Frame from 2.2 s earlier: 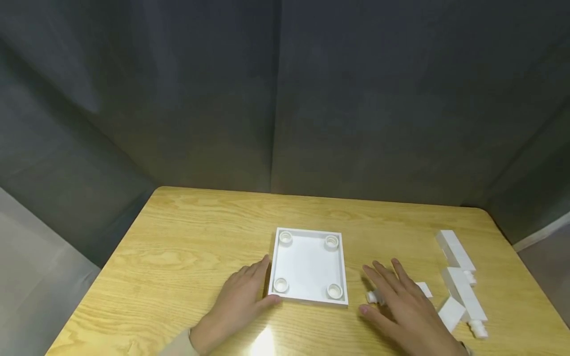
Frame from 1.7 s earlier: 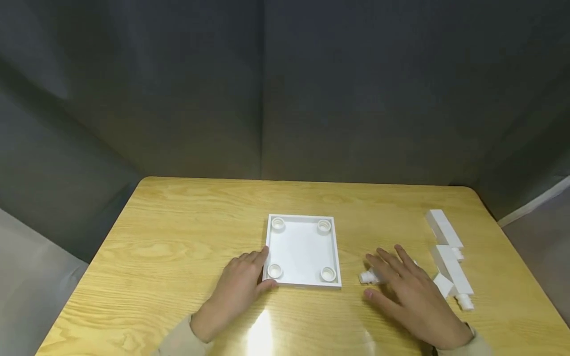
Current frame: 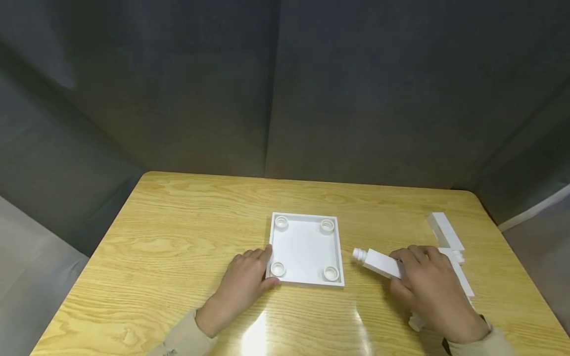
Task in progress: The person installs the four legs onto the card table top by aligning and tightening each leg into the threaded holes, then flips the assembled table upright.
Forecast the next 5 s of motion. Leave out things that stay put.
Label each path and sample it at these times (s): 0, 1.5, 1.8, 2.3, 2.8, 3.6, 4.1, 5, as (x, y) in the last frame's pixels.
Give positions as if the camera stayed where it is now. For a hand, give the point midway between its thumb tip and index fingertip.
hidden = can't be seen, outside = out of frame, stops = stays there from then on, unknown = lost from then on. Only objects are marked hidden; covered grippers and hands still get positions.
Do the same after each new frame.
white square table leg: (388, 266) (330, 196) (325, 193) (314, 192) (305, 195) (291, 204) (286, 206) (283, 208)
right hand: (398, 265) (343, 193) (338, 185) (322, 184) (309, 189) (294, 197) (289, 201) (286, 198)

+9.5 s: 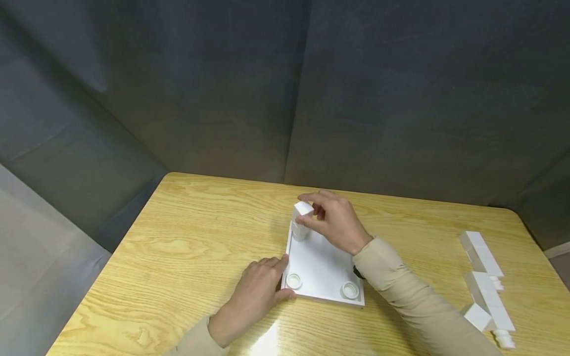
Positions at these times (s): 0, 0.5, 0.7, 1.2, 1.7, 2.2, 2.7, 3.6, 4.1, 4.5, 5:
right hand: (306, 207) (311, 209) (311, 212) (305, 208) (312, 208) (310, 212) (312, 213) (318, 209) (335, 208) (348, 214) (359, 217)

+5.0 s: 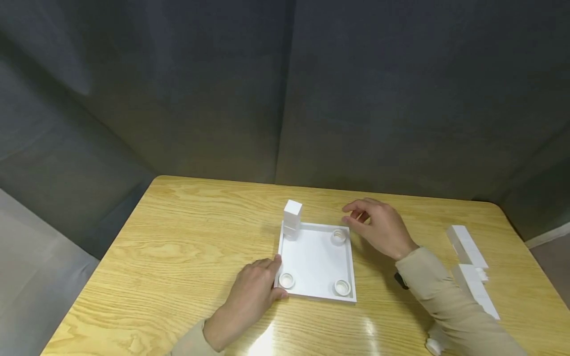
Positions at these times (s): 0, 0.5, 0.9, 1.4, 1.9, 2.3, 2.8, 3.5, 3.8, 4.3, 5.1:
right hand: (349, 215) (366, 220) (382, 223) (402, 225) (429, 223) (442, 223) (453, 224) (463, 228) (462, 231) (458, 230) (459, 226)

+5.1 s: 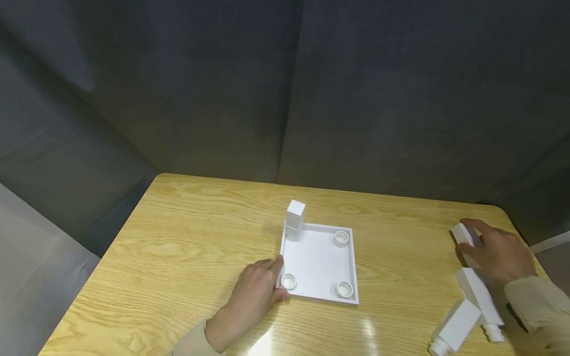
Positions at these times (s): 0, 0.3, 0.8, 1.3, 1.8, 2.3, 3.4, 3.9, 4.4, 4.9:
white square table leg: (468, 245) (468, 242) (465, 228) (440, 220) (421, 216) (403, 215) (375, 209) (363, 212) (355, 216) (353, 219)
right hand: (463, 229) (464, 224) (461, 209) (438, 203) (423, 201) (411, 203) (386, 202) (374, 204) (365, 207) (362, 211)

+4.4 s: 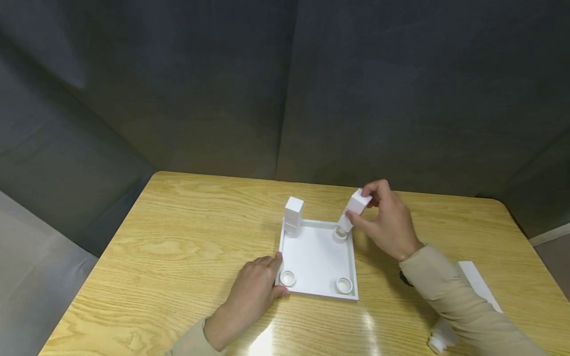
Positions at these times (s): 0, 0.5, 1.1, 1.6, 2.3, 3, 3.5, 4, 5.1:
white square table leg: (354, 213) (351, 216) (347, 219) stops
right hand: (364, 203) (361, 207) stops

